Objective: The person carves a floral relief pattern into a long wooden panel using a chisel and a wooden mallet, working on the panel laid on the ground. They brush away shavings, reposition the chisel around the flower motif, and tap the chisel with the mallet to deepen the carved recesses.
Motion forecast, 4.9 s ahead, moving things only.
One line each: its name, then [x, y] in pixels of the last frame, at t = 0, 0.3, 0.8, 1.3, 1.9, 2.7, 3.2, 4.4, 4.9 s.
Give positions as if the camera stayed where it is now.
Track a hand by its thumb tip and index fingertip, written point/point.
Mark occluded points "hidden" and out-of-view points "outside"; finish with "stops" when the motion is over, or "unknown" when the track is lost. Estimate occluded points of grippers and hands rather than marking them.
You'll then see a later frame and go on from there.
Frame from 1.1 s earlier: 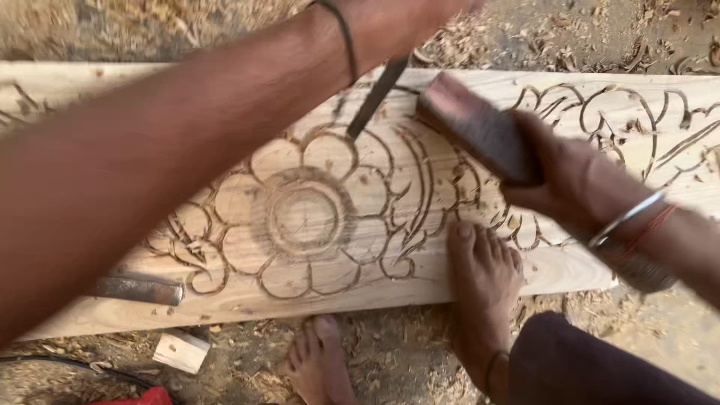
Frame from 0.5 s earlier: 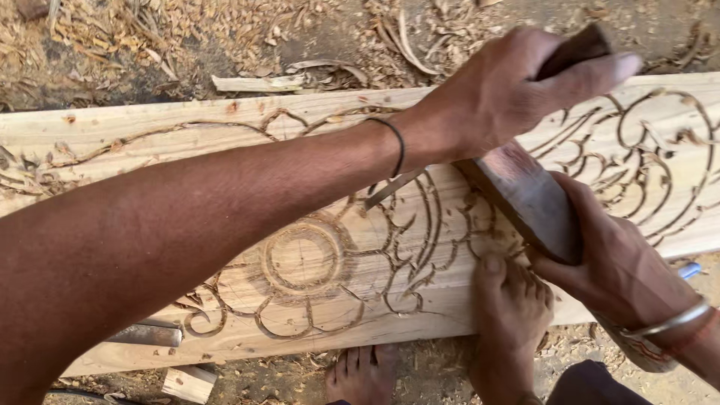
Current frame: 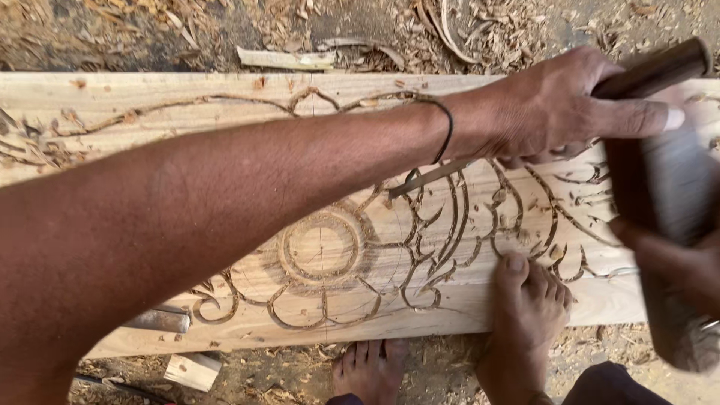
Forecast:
wooden-handled carving chisel: [602, 92] [605, 93] [627, 103] [619, 99] [609, 86] [564, 154] hidden [342, 103] [379, 115]
wooden block mallet: [666, 214] [718, 246] outside outside outside outside [618, 210] [580, 200] [585, 203]
left hand: [669, 135]/[602, 141] [679, 130]/[601, 146] [682, 136]/[622, 132] [655, 128]/[602, 143] [648, 113]/[597, 113] [601, 192]/[543, 190] unknown
right hand: [576, 239]/[625, 173] [585, 221]/[633, 145] [599, 192]/[646, 108] [601, 177]/[646, 88] [614, 181]/[656, 93] [621, 227]/[658, 147] [585, 239]/[628, 153] [561, 233]/[596, 156] [559, 236]/[600, 145]

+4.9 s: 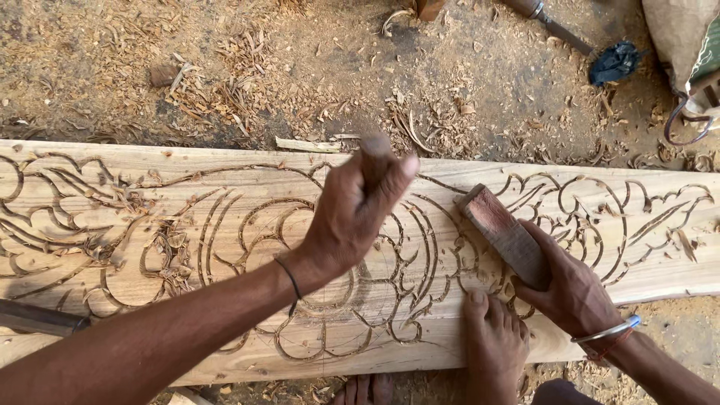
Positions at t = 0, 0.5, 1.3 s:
wooden-handled carving chisel: [374, 174] [386, 234] [350, 182]
wooden block mallet: [523, 254] [511, 201] [507, 249]
left hand: [406, 170]/[383, 192] [430, 222]/[411, 222] [369, 153]/[364, 147]
right hand: [510, 282]/[525, 211] [552, 250]/[576, 161] [501, 277]/[508, 210]

